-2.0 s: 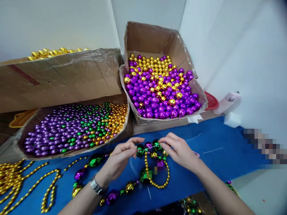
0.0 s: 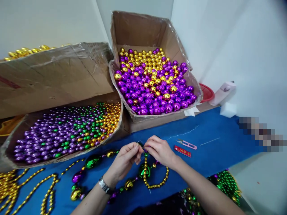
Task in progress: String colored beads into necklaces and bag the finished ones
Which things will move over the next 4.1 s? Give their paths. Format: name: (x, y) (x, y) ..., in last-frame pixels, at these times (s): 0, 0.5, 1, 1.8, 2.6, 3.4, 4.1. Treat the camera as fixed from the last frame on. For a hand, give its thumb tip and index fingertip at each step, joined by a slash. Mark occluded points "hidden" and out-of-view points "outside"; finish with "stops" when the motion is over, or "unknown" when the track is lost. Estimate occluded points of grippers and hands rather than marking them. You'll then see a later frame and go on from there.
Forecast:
green, purple and gold bead necklace: (129, 176) (128, 175) (128, 175) (129, 177) (130, 174) (146, 165) (147, 163)
left hand: (139, 146)/(142, 153) (142, 147)/(144, 153) (138, 146)/(137, 151) (133, 150)/(132, 160) (155, 144)/(160, 140) (162, 148)/(170, 145) (169, 151)/(176, 139)
right hand: (148, 148)/(144, 148) (145, 154)/(141, 153) (157, 146)/(156, 152) (165, 139)/(166, 145) (158, 136)/(155, 143) (188, 111)/(185, 117) (189, 142)/(185, 140)

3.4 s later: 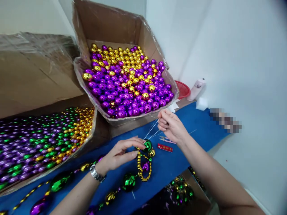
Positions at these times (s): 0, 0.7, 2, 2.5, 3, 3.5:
pink thread snips: (168, 140) (168, 138) hidden (178, 140) stops
red lighter: (165, 148) (165, 148) (165, 148) (161, 143) (157, 143) (156, 144)
left hand: (138, 153)/(146, 149) (148, 155)/(153, 141) (145, 154)/(147, 135) (148, 157)/(148, 135) stops
right hand: (162, 111)/(160, 118) (169, 140)/(166, 138) (167, 144)/(166, 140) (158, 147)/(156, 146) (151, 144)/(155, 147) (150, 146)/(155, 147)

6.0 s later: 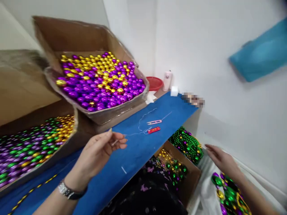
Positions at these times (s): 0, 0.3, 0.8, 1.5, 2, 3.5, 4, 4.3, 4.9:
length of white thread: (140, 128) (134, 142) (144, 119) (168, 138) (155, 140) (134, 130) (141, 131) (145, 124) (143, 132)
long gold bead strand: (29, 193) (29, 193) (29, 193) (29, 193) (29, 193) (29, 193) (29, 193) (29, 193) outside
left hand: (113, 133)/(121, 136) (102, 164)/(113, 166) (165, 199)/(174, 181) (149, 139)/(150, 143) (153, 134)/(152, 139) (128, 136)/(134, 138) (107, 150)/(109, 154) (88, 158)/(92, 154) (84, 160)/(88, 162)
right hand: (207, 152)/(205, 148) (135, 154)/(131, 146) (146, 125)/(146, 131) (178, 129)/(179, 136) (155, 136)/(153, 130) (128, 113)/(127, 120) (147, 113)/(148, 116) (131, 135)/(131, 134) (119, 149)/(120, 151)

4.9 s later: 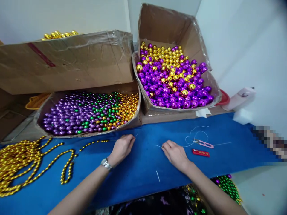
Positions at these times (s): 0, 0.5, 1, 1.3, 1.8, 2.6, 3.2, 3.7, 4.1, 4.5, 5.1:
length of white thread: (186, 142) (188, 144) (187, 146) (191, 145) (193, 151) (192, 152) (193, 152) (190, 146) (186, 159) (188, 148) (178, 156)
long gold bead strand: (29, 161) (37, 160) (37, 163) (37, 164) (31, 166) (24, 169) (25, 169) (10, 176) outside (8, 178) (27, 173)
left hand: (135, 140)/(135, 142) (155, 143)/(156, 144) (153, 145)/(153, 148) (155, 148)/(155, 153) (151, 147)/(151, 150) (154, 153)/(153, 158) (152, 150)/(154, 154) (150, 150)/(151, 154) (145, 157)/(146, 159) (119, 172)/(124, 170) (79, 199)/(84, 194)
right hand: (164, 148)/(163, 151) (155, 144)/(154, 149) (155, 147)/(154, 152) (158, 149)/(156, 147) (155, 154)/(152, 155) (155, 147)/(153, 147) (155, 150)/(151, 151) (172, 133)/(170, 135) (148, 156)/(140, 150) (156, 154)/(156, 155) (162, 172)/(164, 174)

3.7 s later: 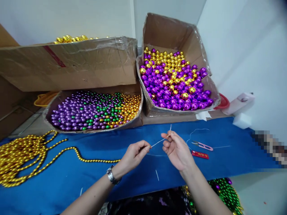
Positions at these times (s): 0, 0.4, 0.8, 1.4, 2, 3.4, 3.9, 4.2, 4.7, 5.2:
pink thread snips: (203, 146) (203, 146) (203, 146) (203, 146) (203, 146) (203, 146) (203, 146) (203, 144) (189, 142) (156, 141)
length of white thread: (187, 142) (182, 152) (186, 146) (176, 155) (172, 158) (182, 148) (147, 140) (147, 140) (145, 140) (142, 140)
long gold bead strand: (35, 156) (23, 163) (30, 161) (39, 161) (7, 175) (12, 164) (24, 159) (30, 156) (39, 152) (43, 152)
short gold bead strand: hidden hidden hidden hidden hidden (157, 142) (183, 133) stops
left hand: (150, 148)/(151, 152) (145, 154)/(146, 157) (120, 167)/(124, 166) (80, 193)/(86, 188) (77, 198)/(80, 194) (130, 148)/(129, 152) unknown
right hand: (171, 132)/(169, 134) (148, 153)/(141, 147) (156, 153)/(156, 154) (161, 171)/(163, 173) (161, 176)/(163, 176) (130, 155)/(129, 148) (201, 129)/(201, 125) (203, 147)/(202, 142) (192, 146)/(186, 140) (156, 144)/(156, 140)

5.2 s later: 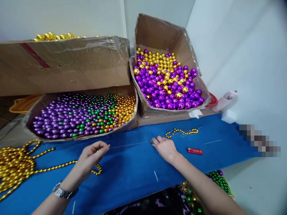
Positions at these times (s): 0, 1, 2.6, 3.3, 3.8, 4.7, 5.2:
pink thread snips: (153, 142) (177, 155) outside (266, 195) (237, 157) (241, 154) (241, 154)
length of white thread: (139, 143) (201, 130) (202, 127) (208, 129) (211, 129) (204, 126) (202, 126)
long gold bead strand: (23, 167) (151, 152) stops
short gold bead strand: (181, 131) (181, 131) (177, 138) (182, 139) (188, 144) (183, 142) (182, 142)
long thin needle: (213, 142) (213, 142) (213, 142) (213, 142) (213, 142) (203, 146) (196, 151)
left hand: (109, 146)/(106, 152) (149, 144)/(152, 142) (226, 170)/(223, 172) (238, 179)/(233, 182) (206, 142)/(201, 146) (197, 145)/(193, 147) (192, 150)/(191, 149)
right hand: (153, 145)/(153, 141) (175, 152)/(169, 150) outside (234, 189)/(228, 184) (211, 149)/(211, 144) (206, 142)/(204, 141) (205, 155)/(199, 152)

